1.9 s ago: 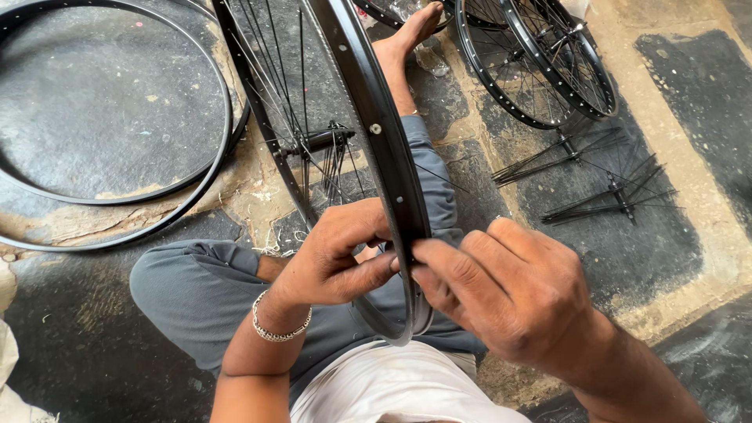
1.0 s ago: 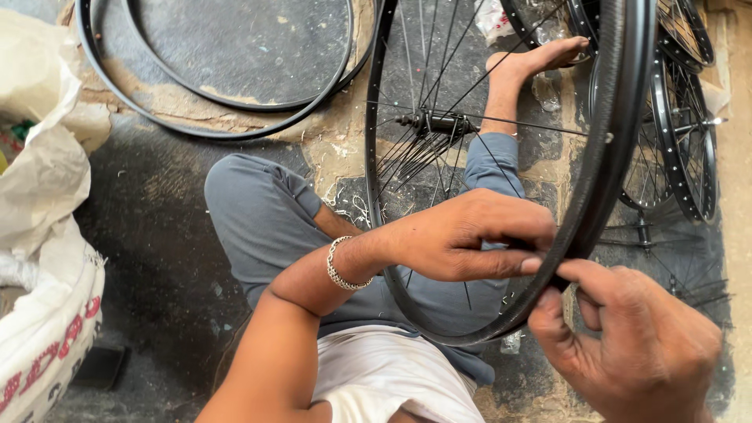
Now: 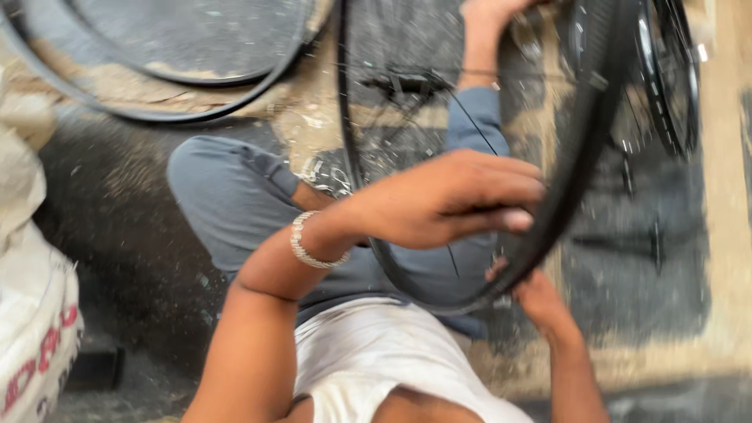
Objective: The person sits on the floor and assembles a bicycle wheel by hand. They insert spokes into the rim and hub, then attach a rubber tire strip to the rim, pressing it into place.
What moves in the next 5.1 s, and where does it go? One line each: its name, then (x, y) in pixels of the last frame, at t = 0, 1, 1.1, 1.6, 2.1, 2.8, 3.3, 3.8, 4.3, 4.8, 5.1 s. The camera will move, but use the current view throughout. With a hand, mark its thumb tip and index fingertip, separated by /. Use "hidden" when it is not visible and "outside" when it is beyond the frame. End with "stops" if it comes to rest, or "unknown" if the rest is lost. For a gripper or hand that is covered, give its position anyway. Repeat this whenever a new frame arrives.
partly laced black bicycle wheel: (464, 94) (477, 105) (471, 102) (467, 101) (491, 112) (534, 122) (550, 119) (541, 118) (542, 115) (526, 106) (523, 108)
small silver spoke nipple: hidden hidden hidden (541, 265) (540, 266) (591, 266) hidden hidden hidden hidden hidden
left hand: (530, 235)/(524, 217) (473, 241)/(471, 224) (479, 221)/(480, 200) (484, 226)/(494, 229) (519, 205)/(529, 217) (544, 221)/(553, 214) (534, 220)/(547, 205) (538, 219)/(546, 217) (543, 206)/(551, 208) (547, 193)/(546, 200) (552, 188)/(554, 189)
right hand: (504, 276)/(495, 270) (501, 269)/(515, 257) (503, 265)/(519, 251) (540, 275)/(546, 220) (545, 277)/(539, 259) (597, 273)/(606, 264) (589, 264)/(606, 249) (590, 254)/(608, 245) (596, 229)/(630, 191) (591, 209)/(611, 171) (583, 207)/(615, 169)

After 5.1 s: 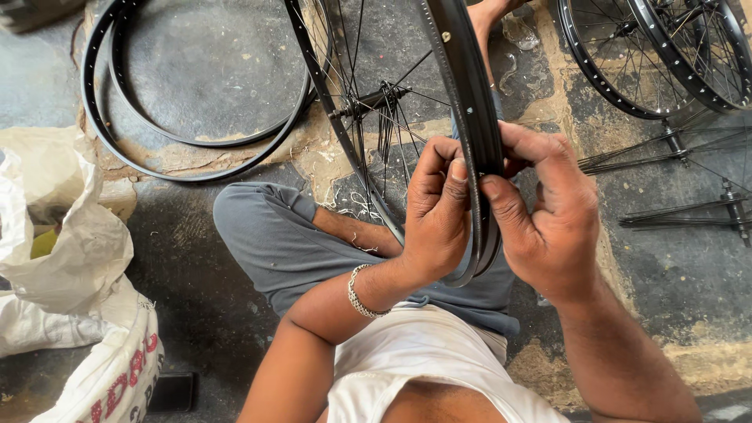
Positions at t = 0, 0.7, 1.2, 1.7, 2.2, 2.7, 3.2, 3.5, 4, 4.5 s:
partly laced black bicycle wheel: (399, 100) (403, 96) (398, 98) (392, 97) (387, 93) (373, 102) (355, 101) (359, 100) stops
left hand: (460, 164)/(472, 165) (466, 162)/(482, 154) (450, 172)/(458, 168) (454, 172)/(459, 171) (457, 179)/(464, 166) (461, 181)/(464, 162) (459, 194)/(467, 170) (453, 197)/(462, 168) (456, 200)/(465, 173) (467, 203)/(466, 180)
right hand: (482, 174)/(499, 131) (491, 180)/(504, 142) (477, 182)/(489, 143) (478, 184)/(491, 150) (481, 187)/(472, 165) (484, 182)/(520, 157) (486, 187)/(509, 182) (486, 205)/(505, 196) (491, 202)/(506, 199) (486, 201)/(514, 192)

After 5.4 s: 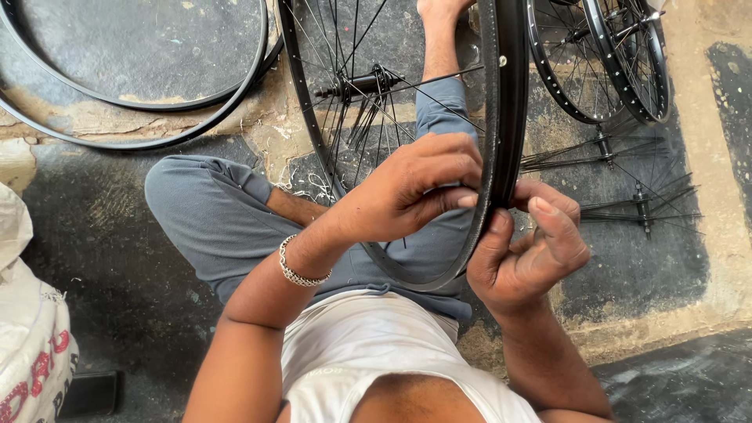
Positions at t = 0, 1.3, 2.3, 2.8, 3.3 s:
partly laced black bicycle wheel: (399, 85) (381, 79) (390, 65) stops
left hand: (478, 210)/(477, 191) (484, 142)/(484, 126) (484, 128)/(475, 111) (484, 134)/(485, 109) (484, 129)/(493, 102)
right hand: (500, 208)/(540, 205) (512, 158)/(501, 126) (504, 148)/(494, 118) (511, 148)/(508, 112) (513, 150)/(516, 107)

